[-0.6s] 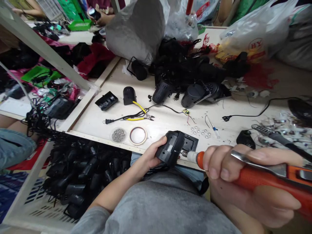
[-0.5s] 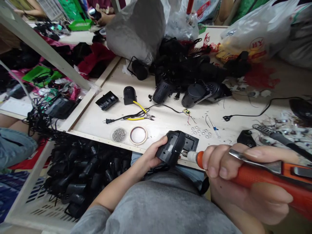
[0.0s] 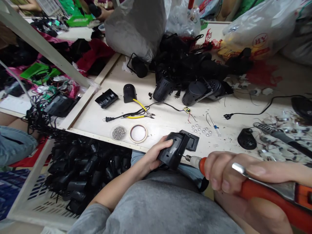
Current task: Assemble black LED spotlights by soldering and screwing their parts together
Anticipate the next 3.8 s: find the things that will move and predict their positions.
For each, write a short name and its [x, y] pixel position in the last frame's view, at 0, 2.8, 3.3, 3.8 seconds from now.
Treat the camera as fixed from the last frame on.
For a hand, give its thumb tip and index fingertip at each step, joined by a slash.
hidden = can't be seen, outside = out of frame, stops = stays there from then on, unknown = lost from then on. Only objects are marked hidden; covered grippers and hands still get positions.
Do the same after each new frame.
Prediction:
orange electric screwdriver: [263, 189] hidden [269, 107] [265, 101]
black spotlight housing cover: [173, 150] [167, 134] [165, 136] [168, 131]
left hand: [174, 140]/[176, 136] [168, 144]/[162, 125] [170, 140]/[162, 128] [167, 136]/[164, 122]

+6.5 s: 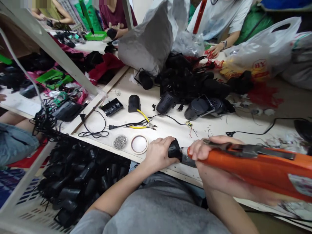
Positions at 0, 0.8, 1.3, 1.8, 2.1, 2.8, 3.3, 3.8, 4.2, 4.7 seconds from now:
orange electric screwdriver: hidden hidden hidden hidden hidden [120, 168] hidden [173, 200] [162, 190] [219, 161]
black spotlight housing cover: [175, 150] [172, 148] [172, 148] [159, 149] [159, 149] [157, 151] [160, 152] [165, 147] stops
left hand: [176, 158]/[174, 139] [173, 155]/[168, 143] [176, 154]/[169, 142] [165, 158]/[156, 143] [165, 155]/[155, 145] [163, 154]/[155, 146] [165, 154]/[156, 146] [165, 160]/[157, 147] [164, 158]/[157, 146] [164, 157]/[158, 145]
right hand: [278, 187]/[209, 140] [207, 157]/[176, 129] [244, 166]/[189, 126] [225, 185]/[167, 138] [201, 183]/[161, 141] [159, 157]/[156, 143] [204, 180]/[163, 141] [228, 206]/[181, 155] [188, 175]/[172, 158] unknown

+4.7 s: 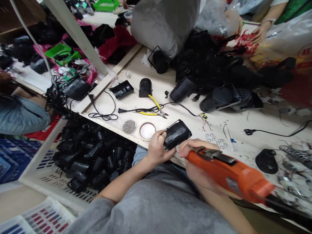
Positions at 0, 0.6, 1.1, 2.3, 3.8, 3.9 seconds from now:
orange electric screwdriver: [259, 154] [297, 135] outside outside stops
left hand: [174, 146]/[168, 134] [180, 150]/[168, 136] [178, 152]/[167, 133] [169, 147]/[165, 132] stops

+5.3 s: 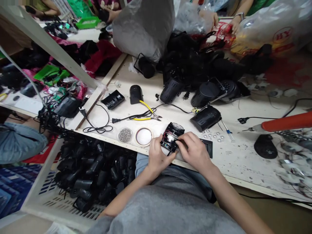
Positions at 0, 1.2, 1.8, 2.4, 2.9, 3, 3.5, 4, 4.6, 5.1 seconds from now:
black spotlight housing shell: [171, 138] [169, 125] [172, 123] stops
round LED lens module: [172, 135] [186, 136] [197, 143] [207, 150] stops
soldering iron: [302, 149] [302, 149] [302, 149] [302, 149] [302, 149] [302, 149] [302, 149] [302, 149] [302, 149] outside
black power cord with circuit board: hidden [167, 140] [159, 154] [161, 133] [146, 147] [160, 153] stops
left hand: [173, 149]/[163, 135] [169, 140]/[163, 129] [159, 157]/[158, 156] [174, 143]/[174, 138] [175, 143]/[183, 138] [190, 151]/[197, 144] [194, 152]/[198, 150] [197, 161]/[197, 164] [203, 161]/[201, 160] [203, 159]/[201, 159]
right hand: [178, 140]/[177, 141] [192, 140]/[193, 144] [202, 147]/[204, 151] [213, 160]/[208, 160] [210, 155]/[207, 155] [211, 156]/[208, 155] [209, 159]/[210, 156] [209, 159]/[209, 161] [247, 160]/[252, 159] outside

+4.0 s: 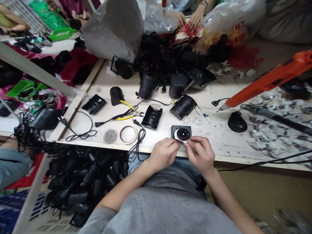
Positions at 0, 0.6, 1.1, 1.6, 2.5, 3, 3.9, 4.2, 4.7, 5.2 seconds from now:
soldering iron: [285, 122] [285, 122] [292, 124] [274, 142] [231, 184] [230, 184] [253, 191] [269, 191] [271, 178] hidden
left hand: [177, 146]/[179, 149] [181, 145]/[181, 145] [182, 144]/[181, 144] [181, 145]/[181, 144] [182, 145]/[181, 145] [182, 146]/[182, 146] [183, 153]/[180, 152] [174, 132]/[174, 133] [224, 74]/[227, 77] [228, 63]/[229, 70]
right hand: [187, 142]/[186, 143] [216, 135]/[220, 134] [264, 111]/[269, 106] unknown

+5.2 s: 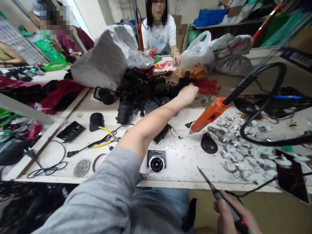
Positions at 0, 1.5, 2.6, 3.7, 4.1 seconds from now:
soldering iron: hidden [139, 182] [158, 193] outside outside
small white motor with wires: hidden [129, 164] hidden [135, 168] [135, 167]
left hand: [191, 95]/[192, 99] [135, 165]/[138, 162] [145, 173]/[149, 172] [153, 175]/[152, 178] [152, 173]/[152, 176]

